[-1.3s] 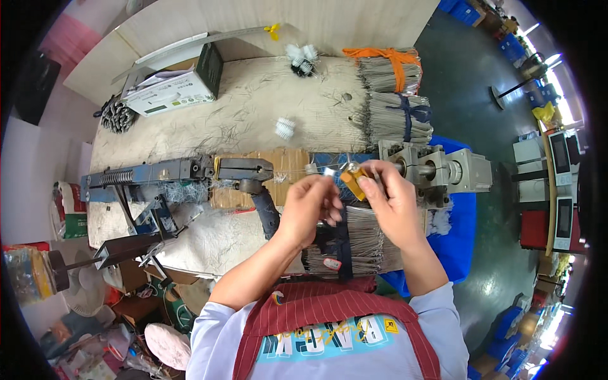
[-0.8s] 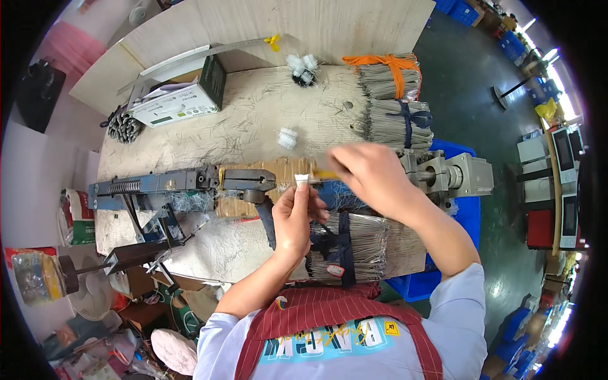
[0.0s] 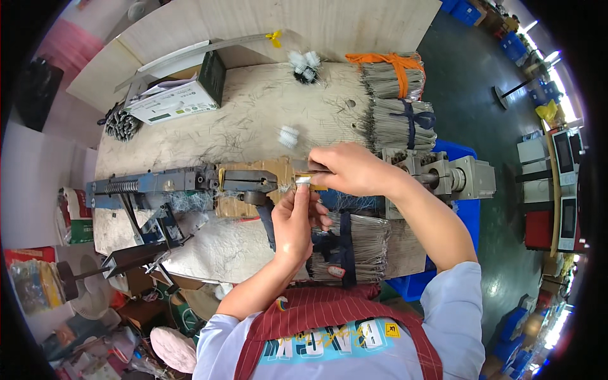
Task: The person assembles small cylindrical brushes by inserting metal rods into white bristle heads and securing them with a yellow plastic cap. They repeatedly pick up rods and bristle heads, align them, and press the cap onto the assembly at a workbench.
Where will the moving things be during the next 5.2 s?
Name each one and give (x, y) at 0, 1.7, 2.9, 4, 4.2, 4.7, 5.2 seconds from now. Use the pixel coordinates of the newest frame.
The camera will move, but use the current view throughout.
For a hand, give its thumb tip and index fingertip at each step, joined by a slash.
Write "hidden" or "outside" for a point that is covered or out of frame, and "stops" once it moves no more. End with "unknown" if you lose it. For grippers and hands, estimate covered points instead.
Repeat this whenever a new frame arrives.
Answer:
yellow bristle guide block: (308, 179) (305, 192) (315, 191) (315, 191) (315, 191) (315, 191) hidden
flat grey metal plate: (317, 166) hidden (336, 253) (350, 204) (392, 244) (392, 207) (295, 206)
clamp with cloth-wrapped lever: (266, 213) (266, 213) (299, 224) (244, 220) (261, 219) stops
white bristle brush head: (303, 180) (302, 180) (287, 131) stops
left hand: (301, 185)/(316, 195) (300, 197)/(312, 186) (218, 276)/(206, 272) (227, 231)/(233, 226) (225, 237)/(229, 232) (330, 220)/(337, 207) (283, 201)/(284, 194)
right hand: (315, 180)/(322, 168) (334, 201)/(327, 175) (316, 265)/(316, 235) (367, 211)/(372, 206) (383, 250)/(393, 246) (394, 209)/(392, 197) (314, 192)/(316, 187)

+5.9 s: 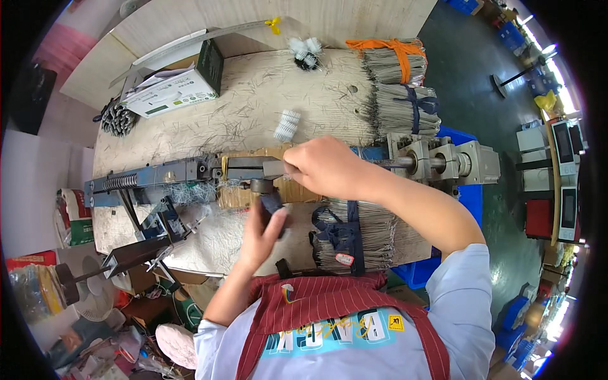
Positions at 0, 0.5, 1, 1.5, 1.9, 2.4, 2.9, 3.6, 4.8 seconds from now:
yellow bristle guide block: hidden hidden hidden (329, 200) (371, 180) (346, 172) (323, 165) (319, 165) (306, 170)
flat grey metal plate: (276, 168) (274, 168) (305, 179) (330, 187) (390, 175) (338, 199) (326, 148) (326, 151) (324, 163)
clamp with cloth-wrapped lever: (271, 202) (288, 208) (279, 206) (279, 206) (279, 206) (279, 206) (279, 206) (279, 206) hidden
white bristle brush head: hidden hidden hidden hidden (341, 201) (313, 165) (313, 164) (313, 166) (306, 168)
left hand: (283, 211)/(273, 198) (324, 231)/(322, 241) (285, 236)/(273, 221) (197, 228)/(209, 232) (337, 210)/(342, 226) (313, 169)/(325, 177) (312, 172)/(327, 182) (313, 171)/(327, 182) (271, 175)/(309, 164)
right hand: (294, 173)/(299, 168) (291, 175)/(299, 164) (309, 199)/(315, 188) (338, 199)/(335, 186) (378, 179)/(374, 171) (350, 187)/(348, 176) (328, 163)/(327, 156) (327, 167)/(329, 159) (343, 182)/(340, 162)

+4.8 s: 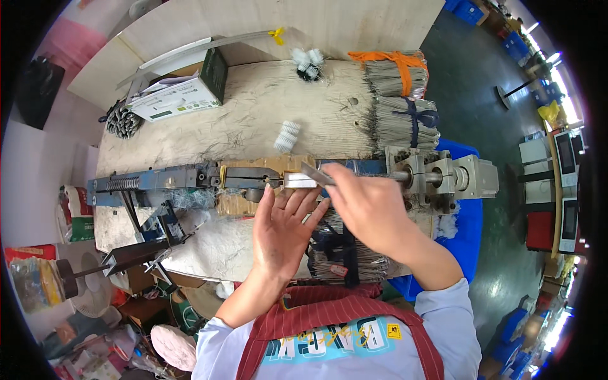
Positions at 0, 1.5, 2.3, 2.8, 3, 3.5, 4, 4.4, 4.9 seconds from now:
yellow bristle guide block: (300, 181) (343, 204) stops
flat grey metal plate: (317, 175) hidden hidden (382, 230) (383, 254) (402, 243) (386, 174) (361, 147) (302, 206)
clamp with cloth-wrapped lever: hidden (294, 217) (235, 218) (266, 215) (266, 215) (266, 215) (266, 215) (266, 215) hidden
white bristle brush head: (301, 180) (320, 171) (305, 150) (295, 126) stops
thin metal wire rod: hidden hidden hidden hidden hidden (377, 248) (348, 177) (336, 162) hidden
left hand: (266, 187)/(304, 176) (175, 282)/(176, 285) (214, 230)/(220, 225) (228, 236)/(233, 232) (237, 241)/(242, 237) (275, 238)/(280, 234) (329, 191)/(329, 180) (326, 157)/(327, 165) (284, 193)/(287, 187)
right hand: (336, 194)/(333, 175) (287, 244)/(300, 228) (333, 151)/(332, 150) (381, 230)/(389, 227) (376, 259)/(388, 256) (401, 247)/(403, 240) (400, 180)/(400, 171) (378, 147)/(378, 144) (313, 194)/(319, 186)

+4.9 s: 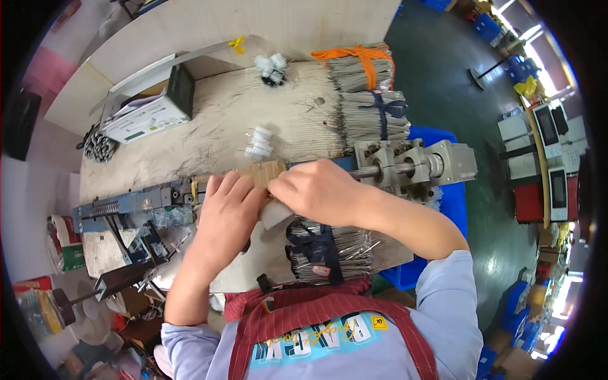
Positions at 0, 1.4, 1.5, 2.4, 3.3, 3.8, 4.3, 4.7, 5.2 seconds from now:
yellow bristle guide block: (318, 206) (318, 206) (318, 206) (320, 209) (297, 207) (285, 173) (291, 184) (272, 184) (272, 186)
flat grey metal plate: (275, 213) (259, 178) (242, 188) (328, 201) (312, 204) (301, 184) (290, 165) (299, 147) (273, 186)
white bristle brush head: hidden hidden hidden hidden (287, 180) (280, 183) (279, 184) (270, 190) (269, 191)
left hand: (257, 202)/(258, 196) (262, 248)/(261, 247) (291, 235)/(293, 247) (185, 247)/(194, 248) (285, 184)/(297, 191) (281, 188)/(296, 195) (278, 188)/(293, 186) (240, 195)/(275, 184) (238, 195)/(275, 182)
right hand: (285, 199)/(289, 191) (261, 187)/(267, 181) (261, 190)/(265, 182) (335, 207)/(331, 196) (319, 203)/(317, 186) (290, 167)/(294, 161) (291, 184)/(294, 175) (313, 164)/(312, 155) (299, 190)/(300, 180)

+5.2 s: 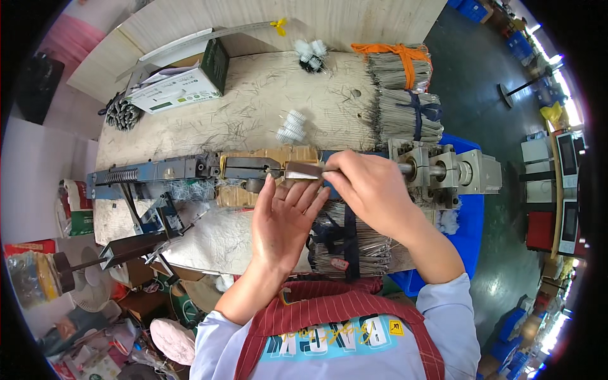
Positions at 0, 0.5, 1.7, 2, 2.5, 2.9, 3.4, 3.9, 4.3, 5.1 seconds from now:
yellow bristle guide block: (302, 171) (301, 177) (329, 183) (329, 183) (329, 183) (329, 183) (329, 183) (329, 183) hidden hidden
flat grey metal plate: (305, 170) hidden hidden (324, 218) (322, 154) (297, 135) (399, 238) (379, 161) (313, 177) (276, 174)
clamp with cloth-wrapped lever: (255, 188) (255, 188) (300, 211) (267, 207) (241, 209) (246, 208) (292, 215) (292, 215) (292, 215) (265, 205)
white bristle brush head: (300, 175) (302, 168) (306, 170) (306, 170) (311, 145) (295, 118) stops
thin metal wire rod: hidden hidden hidden hidden hidden hidden (383, 246) (355, 165) hidden hidden
left hand: (267, 175)/(306, 167) (282, 177)/(310, 169) (175, 281)/(176, 285) (305, 250)/(309, 231) (222, 217)/(227, 215) (223, 214)/(230, 211) (258, 222)/(264, 217) (332, 169)/(331, 158) (294, 181)/(292, 179) (283, 211)/(272, 202)
right hand: (331, 178)/(333, 168) (332, 191)/(325, 167) (304, 242)/(315, 223) (335, 211)/(320, 191) (344, 149)/(346, 153) (318, 128)/(319, 129) (408, 244)/(410, 237) (396, 166)/(401, 161) (327, 182)/(333, 170) (294, 175)/(297, 172)

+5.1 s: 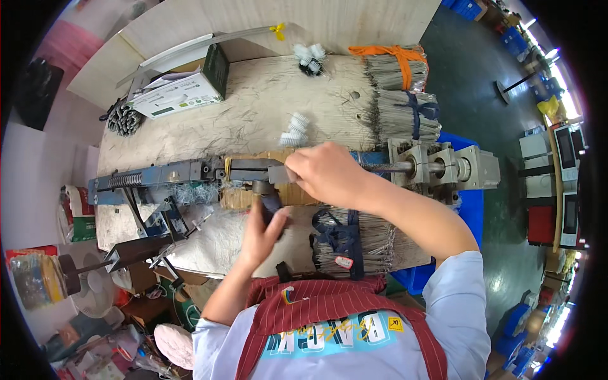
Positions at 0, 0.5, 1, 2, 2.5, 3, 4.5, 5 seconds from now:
yellow bristle guide block: hidden hidden hidden (368, 187) (343, 176) (321, 167) (303, 173) (313, 179)
flat grey metal plate: (281, 175) (280, 177) (315, 179) (387, 183) (337, 200) (323, 156) (310, 166) hidden
clamp with cloth-wrapped lever: (271, 204) (290, 212) (279, 207) stops
white bristle brush head: hidden hidden hidden (344, 199) (314, 168) (313, 169) (301, 171) (308, 169)
left hand: (288, 211)/(277, 203) (323, 232)/(320, 236) (266, 239)/(262, 228) (341, 208)/(344, 223) (312, 172)/(324, 181) (313, 175)/(326, 185) (273, 177)/(309, 171) (302, 183)/(318, 173)
right hand: (299, 175)/(302, 172) (298, 181)/(302, 174) (328, 192)/(331, 187) (373, 188)/(372, 177) (350, 191)/(345, 177) (326, 164)/(330, 158) (336, 195)/(322, 166) (342, 187)/(331, 161)

